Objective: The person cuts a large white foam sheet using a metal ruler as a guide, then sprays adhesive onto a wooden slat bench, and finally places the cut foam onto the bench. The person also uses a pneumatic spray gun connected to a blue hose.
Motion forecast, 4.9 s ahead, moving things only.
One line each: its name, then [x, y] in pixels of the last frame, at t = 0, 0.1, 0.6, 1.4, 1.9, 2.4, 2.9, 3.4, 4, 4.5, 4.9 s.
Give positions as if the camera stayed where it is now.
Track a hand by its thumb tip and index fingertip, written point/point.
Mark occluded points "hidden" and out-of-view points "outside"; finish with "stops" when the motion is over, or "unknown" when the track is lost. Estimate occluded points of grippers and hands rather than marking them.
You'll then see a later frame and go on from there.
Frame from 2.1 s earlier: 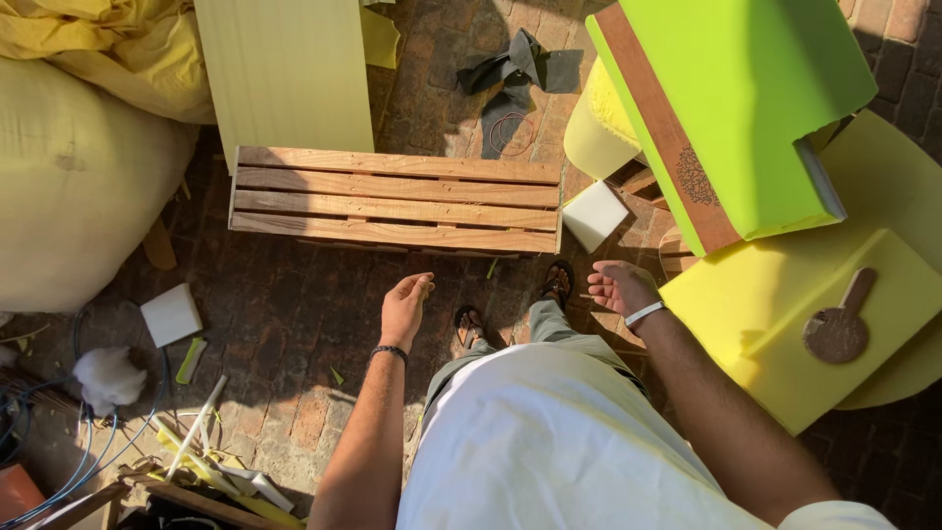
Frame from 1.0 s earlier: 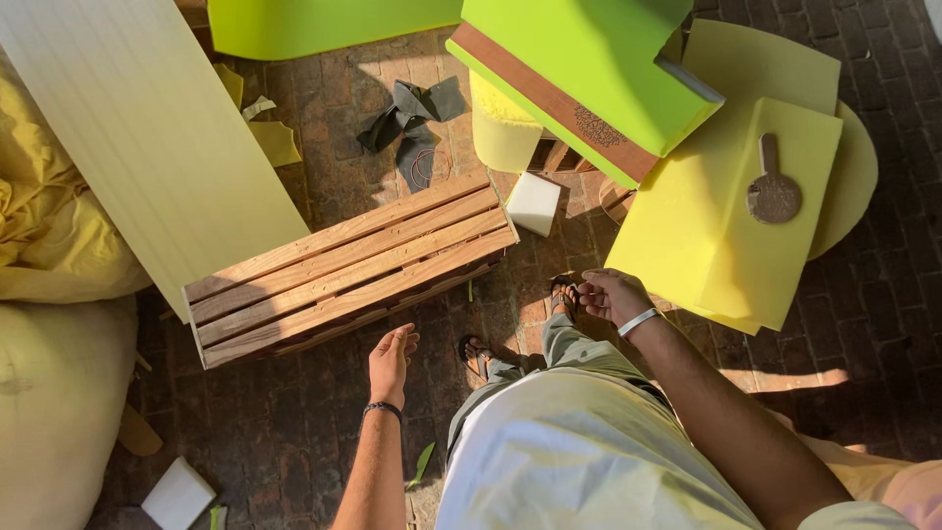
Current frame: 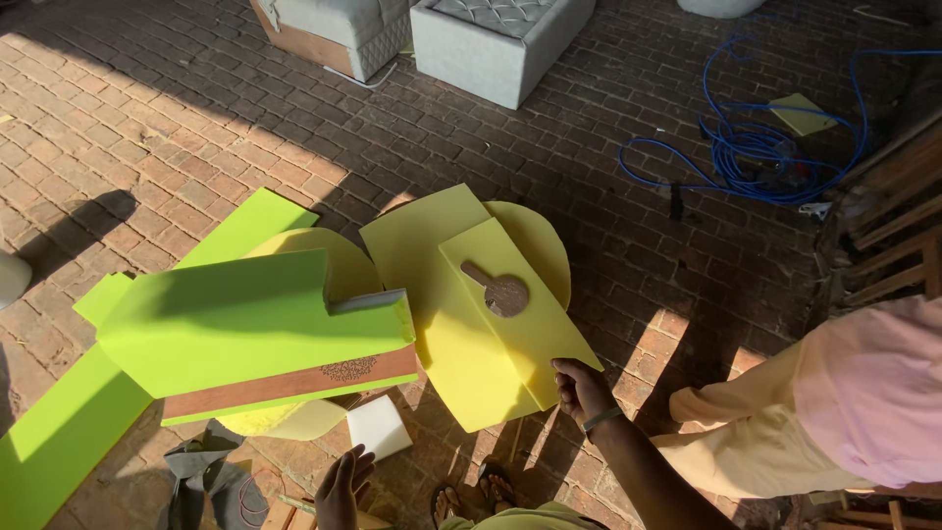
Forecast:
left hand: [343, 453]/[358, 449] [349, 437]/[363, 436] [426, 370]/[438, 374] [589, 223]/[594, 229] [642, 62]/[646, 69] outside outside outside outside outside outside
right hand: [556, 363]/[556, 367] [566, 368]/[564, 375] [643, 384]/[634, 384] [783, 241]/[775, 247] [783, 93]/[789, 95] [782, 16]/[793, 15] outside outside outside outside outside

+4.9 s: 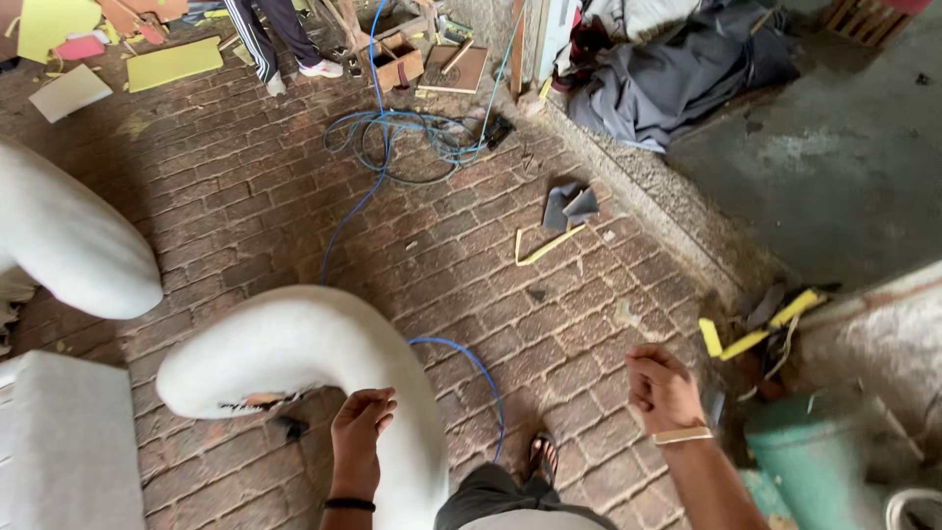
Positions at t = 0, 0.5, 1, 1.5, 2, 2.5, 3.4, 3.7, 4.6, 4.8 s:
blue air hose: [368, 199] [368, 199] [368, 199] [368, 199] [368, 199] [368, 199] outside [473, 26] outside outside
left hand: [380, 397]/[383, 394] [345, 238]/[345, 237] [360, 72]/[363, 69] [350, 31]/[349, 29] outside [373, 7]/[375, 9] outside [478, 20]/[474, 27] outside outside
right hand: [632, 360]/[636, 358] [529, 146]/[530, 143] [501, 39]/[502, 37] outside outside outside outside outside outside outside

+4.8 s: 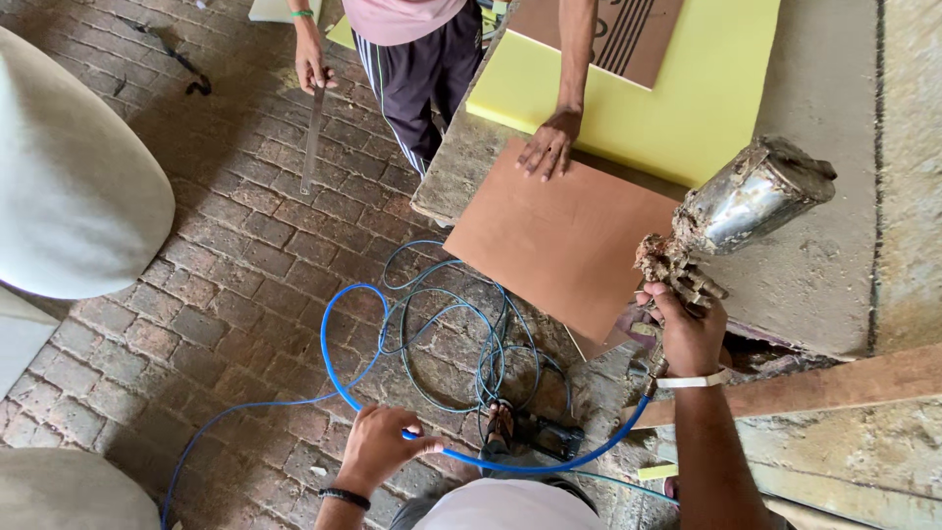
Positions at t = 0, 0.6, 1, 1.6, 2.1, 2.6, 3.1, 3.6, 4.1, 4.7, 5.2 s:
metal pneumatic spray gun: [717, 225] [638, 223] [719, 240] [703, 279] [742, 262] [422, 436] outside hidden hidden hidden hidden
blue air hose: [412, 437] [364, 430] [381, 423] [416, 434] [428, 475] outside outside outside hidden hidden hidden
left hand: [440, 447]/[417, 440] [391, 443]/[371, 431] [408, 439]/[385, 430] [440, 453]/[417, 439] [456, 489]/[435, 476] outside outside unknown
right hand: [656, 286]/[655, 277] [596, 283]/[600, 278] [647, 295]/[654, 294] [651, 347]/[653, 345] [684, 333]/[693, 324] [423, 466]/[419, 449] outside outside outside unknown

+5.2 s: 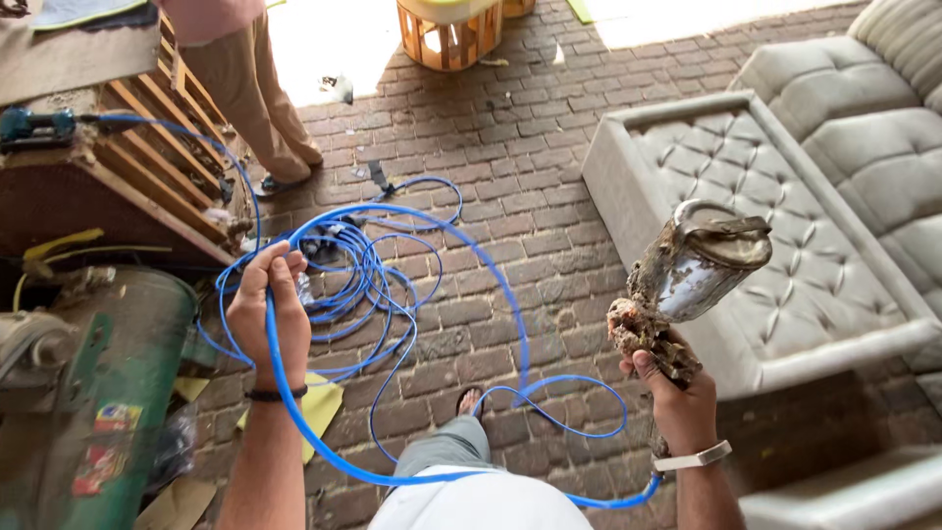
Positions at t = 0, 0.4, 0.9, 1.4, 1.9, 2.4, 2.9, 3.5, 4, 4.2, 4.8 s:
metal pneumatic spray gun: [681, 287] [640, 102] outside outside outside outside outside outside outside stops
blue air hose: [294, 412] [384, 155] outside outside outside outside outside outside outside outside outside
left hand: [276, 259]/[284, 246] [365, 73]/[367, 66] outside outside outside outside outside outside outside outside outside
right hand: [638, 353]/[643, 327] [613, 150]/[622, 136] [599, 19]/[604, 10] outside outside outside outside outside outside stops

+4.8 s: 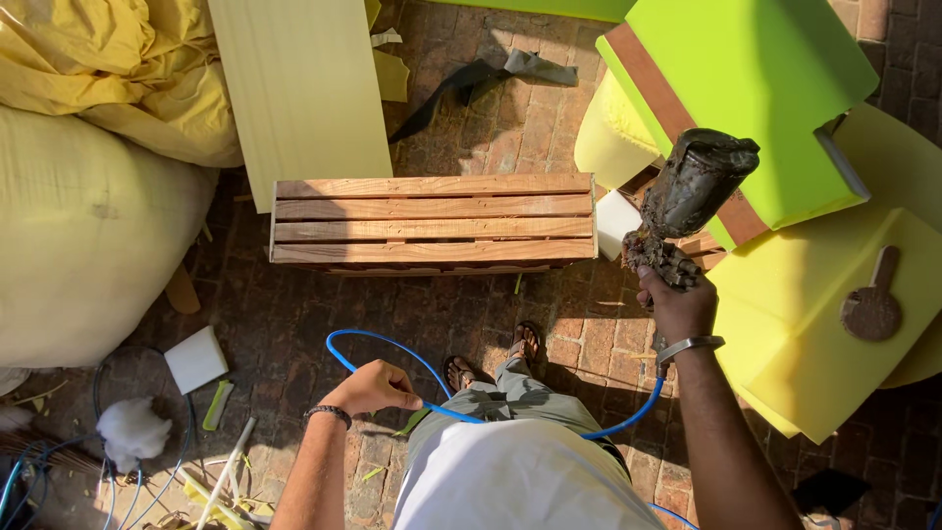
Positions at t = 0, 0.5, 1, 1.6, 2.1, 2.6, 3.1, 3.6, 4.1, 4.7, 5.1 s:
metal pneumatic spray gun: [684, 206] [709, 205] [713, 234] [701, 265] [697, 288] [714, 280] [671, 211] [593, 178] [554, 167] [509, 152] [476, 147]
blue air hose: [405, 395] [436, 359] [423, 343] [416, 351] [428, 351] [429, 354] [398, 364] [370, 380] [354, 377] [327, 385] [312, 387]
left hand: [414, 409]/[405, 400] [453, 370]/[434, 359] [443, 361]/[427, 347] [439, 371]/[425, 355] [449, 372]/[435, 351] [450, 376]/[436, 354] [427, 381]/[410, 366] [395, 392]/[379, 379] [379, 389]/[361, 375] [359, 392]/[340, 381] [345, 390]/[329, 380]
right hand: [641, 270]/[648, 266] [665, 265]/[674, 258] [665, 294]/[685, 282] [651, 322]/[664, 317] [654, 345]/[661, 348] [667, 338]/[695, 323] [626, 277]/[632, 271] [566, 251]/[572, 252] [539, 242]/[546, 237] [505, 226]/[512, 224] [476, 222]/[501, 214]

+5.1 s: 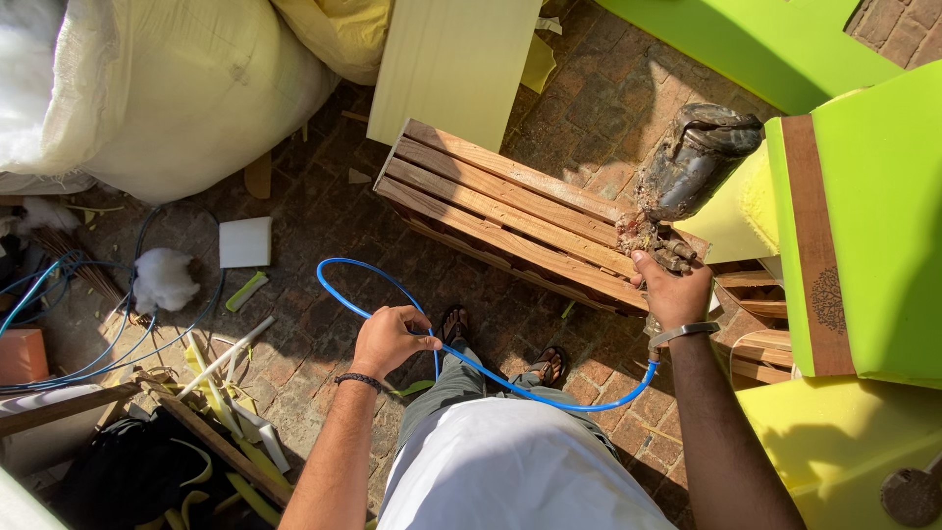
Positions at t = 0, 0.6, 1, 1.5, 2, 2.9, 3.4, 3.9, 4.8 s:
metal pneumatic spray gun: [681, 184] [616, 153] [564, 127] [533, 86] [499, 72] [477, 89] [495, 62] [487, 91] [542, 88]
blue air hose: [412, 331] [368, 303] [336, 287] [332, 287] [338, 302] [342, 321] [344, 316] [345, 312] [346, 298]
left hand: [442, 349]/[427, 332] [396, 317]/[381, 300] [358, 298]/[348, 281] [357, 293]/[342, 282] [364, 304]/[345, 296] [369, 321]/[349, 311] [370, 320]/[351, 311] [371, 316]/[352, 306] [373, 307]/[356, 292]
right hand: [643, 254]/[669, 257] [586, 225]/[601, 228] [536, 199]/[551, 205] [516, 161]/[524, 162] [496, 146]/[505, 146] [481, 159]/[487, 161] [491, 137]/[500, 138] [489, 163]/[497, 165] [525, 164]/[533, 165]

